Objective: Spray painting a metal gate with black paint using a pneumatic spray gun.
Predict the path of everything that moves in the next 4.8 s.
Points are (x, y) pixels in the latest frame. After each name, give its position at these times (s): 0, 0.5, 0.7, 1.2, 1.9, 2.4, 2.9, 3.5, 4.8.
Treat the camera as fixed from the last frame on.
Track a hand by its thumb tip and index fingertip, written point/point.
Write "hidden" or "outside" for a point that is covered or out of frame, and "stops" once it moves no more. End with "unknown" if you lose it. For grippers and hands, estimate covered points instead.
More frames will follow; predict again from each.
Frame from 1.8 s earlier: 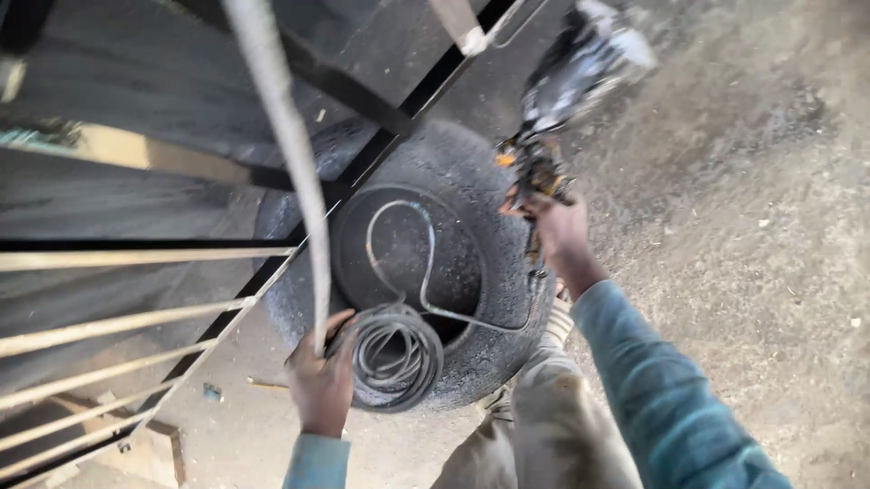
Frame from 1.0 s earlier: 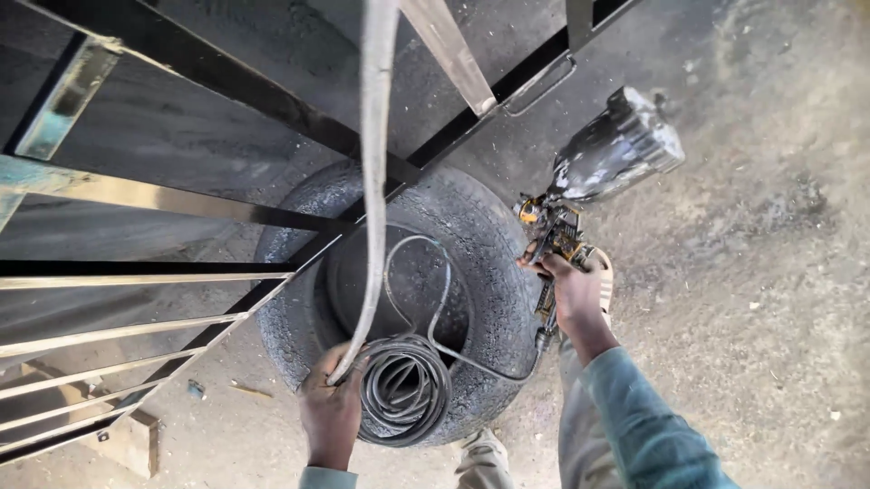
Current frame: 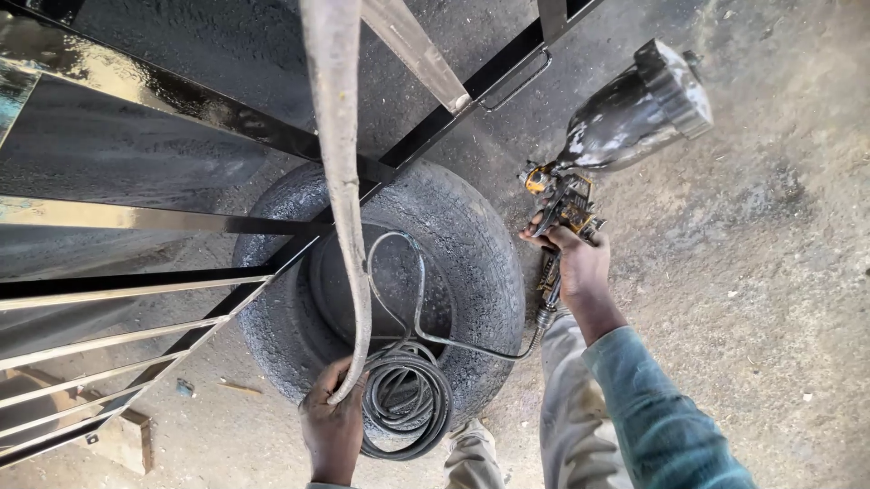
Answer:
spray gun with black paint cup: (582, 170) (615, 156) (585, 172) (477, 209) (497, 148) (505, 138) (516, 138) (703, 106) (657, 98)
coiled black air hose: (402, 399) (406, 395) (406, 397) (391, 405) (411, 412) (408, 410) (409, 408) (388, 398) (373, 404)
left hand: (365, 375)/(362, 361) (368, 378)/(364, 356) (370, 375)/(364, 357) (358, 384)/(351, 367) (370, 386)/(371, 371) (369, 381)/(371, 367) (373, 383)/(373, 366) (341, 384)/(336, 367) (320, 391)/(320, 380)
right hand: (536, 227)/(535, 212) (560, 212)/(564, 199) (550, 229)/(546, 219) (525, 263)/(519, 214) (556, 223)/(559, 191) (576, 214)/(573, 158) (575, 208)/(577, 153) (629, 174)/(632, 154) (591, 166)/(597, 138)

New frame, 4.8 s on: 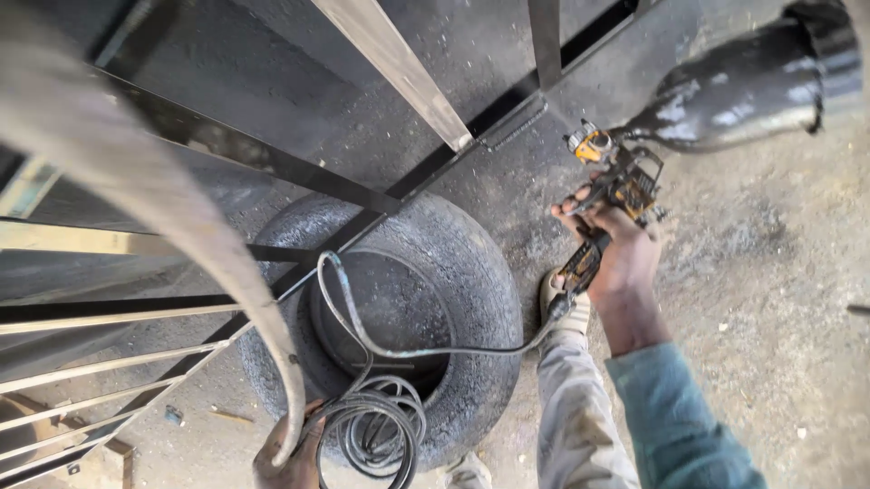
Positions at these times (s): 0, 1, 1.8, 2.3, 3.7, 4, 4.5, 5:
spray gun with black paint cup: (646, 147) (594, 212) (553, 207) (546, 219) (571, 217) (569, 219) (567, 163) (630, 62)
coiled black air hose: (374, 432) (371, 427) (334, 450) (323, 456) (338, 462) (344, 456) (333, 457) (342, 455)
left hand: (321, 418)/(322, 407) (315, 429)/(316, 407) (278, 437)/(269, 423) (268, 442)/(259, 434) (288, 451)/(277, 432) (294, 445)/(284, 432) (270, 452)/(272, 426) (247, 465)/(269, 430)
right hand: (588, 205)/(592, 180) (546, 262)/(544, 247) (492, 293)/(491, 242) (492, 271)/(497, 244) (524, 271)/(529, 239) (528, 266)/(530, 254) (524, 242)/(525, 202) (576, 192)/(559, 129)

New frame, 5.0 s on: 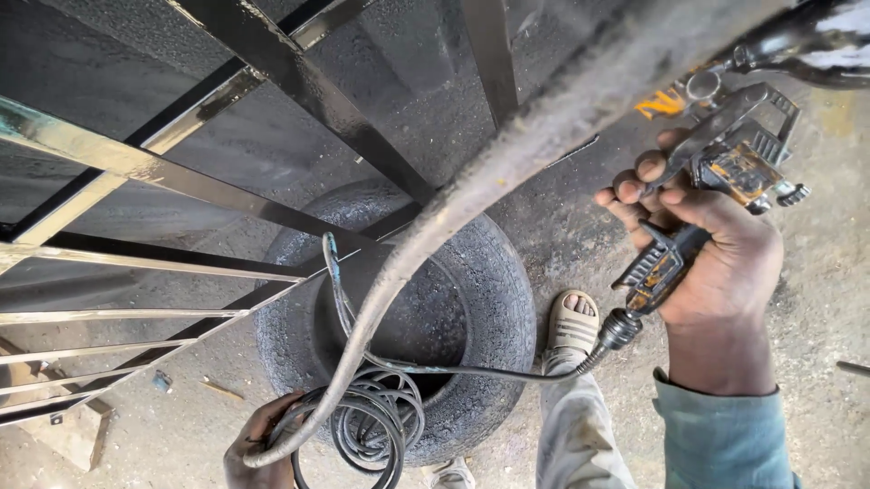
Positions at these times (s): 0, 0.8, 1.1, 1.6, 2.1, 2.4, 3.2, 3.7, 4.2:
spray gun with black paint cup: (741, 102) (640, 195) (622, 212) (418, 243) (504, 203) (517, 182) (533, 180) (549, 328) (495, 414)
coiled black air hose: (362, 429) (367, 433) (353, 437) (343, 461) (335, 476) (324, 472) (340, 465) outside outside
left hand: (274, 424)/(294, 396) (305, 424)/(301, 398) (293, 427)/(290, 404) (269, 451)/(275, 436) (285, 463)/(288, 441) (238, 470)/(272, 438) (294, 440)/(297, 429) (256, 446)/(257, 430) (136, 482)/(143, 468)
right hand: (668, 203)/(662, 148) (604, 239)/(602, 221) (588, 260)/(583, 249) (495, 277)/(507, 231) (506, 289)/(502, 285) (484, 268)/(520, 251) (518, 239)/(503, 226) (503, 390)/(488, 378) outside/(432, 441)

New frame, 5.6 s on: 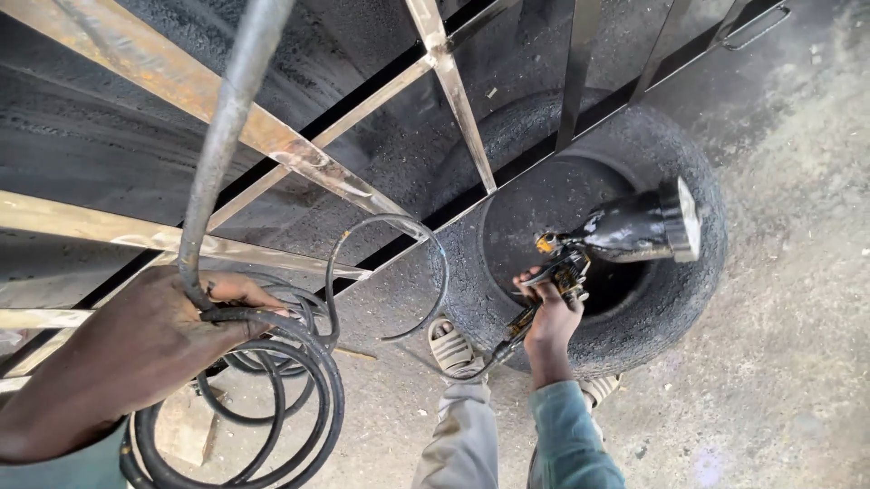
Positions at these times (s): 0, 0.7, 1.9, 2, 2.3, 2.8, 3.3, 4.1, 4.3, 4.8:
spray gun with black paint cup: (585, 251) (513, 216) (529, 179) (527, 179) (511, 174) (513, 164) (521, 176) (523, 153) (526, 159) (597, 215)
coiled black air hose: (245, 394) (258, 383) (284, 376) (287, 375) (288, 375) (289, 379) (292, 379) (305, 366) (307, 367) (275, 376)
left hand: (260, 328)/(281, 321) (272, 343)/(299, 335) (293, 352)/(322, 343) (289, 354)/(321, 345) (286, 360)/(322, 347) (295, 362)/(321, 352) (298, 364)/(326, 349) (303, 368)/(326, 360) (302, 373)/(319, 360) (277, 358)/(305, 346)
right hand: (535, 280)/(540, 272) (545, 267)/(554, 223) (562, 247)/(580, 189) (565, 242)/(580, 185) (557, 228)/(575, 169) (550, 225)/(568, 174) (551, 242)/(562, 192) (573, 218)/(590, 146) (575, 207)/(590, 148) (531, 271)/(536, 250)

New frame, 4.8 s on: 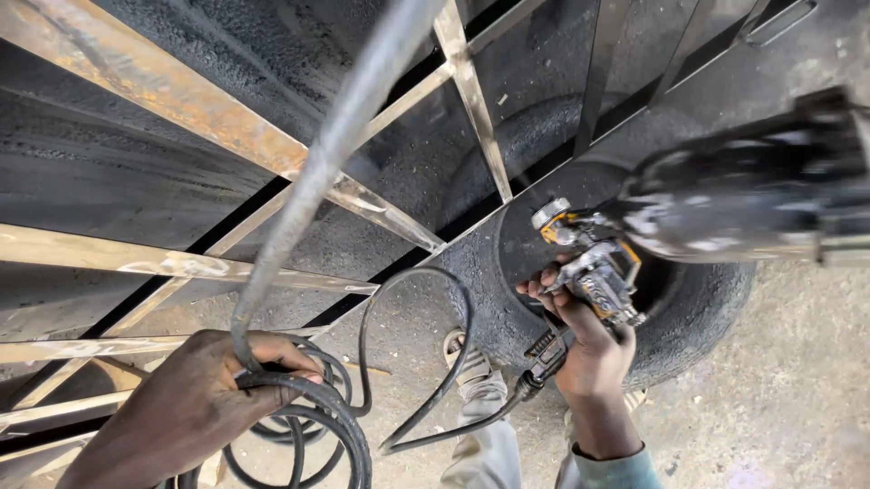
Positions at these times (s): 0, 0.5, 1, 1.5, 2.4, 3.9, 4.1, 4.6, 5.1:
spray gun with black paint cup: (628, 234) (586, 255) (582, 260) (593, 247) (594, 237) (627, 207) (604, 234) (593, 217) (529, 261)
coiled black air hose: (288, 414) (287, 429) (296, 424) (297, 436) (311, 434) (335, 449) (327, 448) (291, 441) outside
left hand: (290, 396)/(318, 380) (281, 398)/(320, 385) (301, 388)/(327, 376) (303, 398)/(332, 387) (317, 400)/(342, 388) (330, 420)/(362, 409) (331, 410)/(359, 397) (299, 391)/(327, 373) (299, 445)/(313, 421)
right hand: (557, 295)/(561, 272) (530, 299)/(533, 270) (538, 290)/(538, 281) (545, 293)/(547, 264) (551, 279)/(549, 256) (592, 261)/(585, 238) (566, 274)/(567, 265) (536, 275)/(536, 256) (493, 345)/(490, 343)

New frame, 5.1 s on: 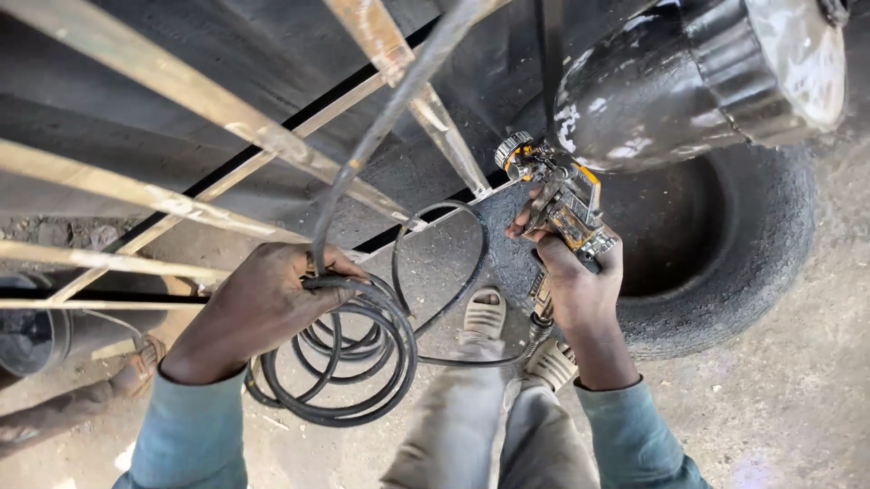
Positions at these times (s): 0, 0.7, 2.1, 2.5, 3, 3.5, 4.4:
spray gun with black paint cup: (585, 156) (626, 137) (659, 136) (621, 190) (561, 236) (579, 215) (519, 247)
coiled black air hose: (334, 346) (288, 301) (294, 305) (304, 296) (310, 284) (319, 283) (316, 293)
left hand: (357, 288)/(367, 278) (311, 247)/(327, 240) (313, 264)/(336, 261) (328, 262)/(340, 261) (334, 248)/(345, 249) (348, 248)/(355, 251) (345, 253)/(352, 256)
right hand: (536, 236)/(535, 230) (545, 186)/(574, 161) (582, 182)/(607, 163) (565, 223)/(569, 215) (521, 259)/(519, 252) (538, 244)/(536, 237) (487, 280)/(511, 293)

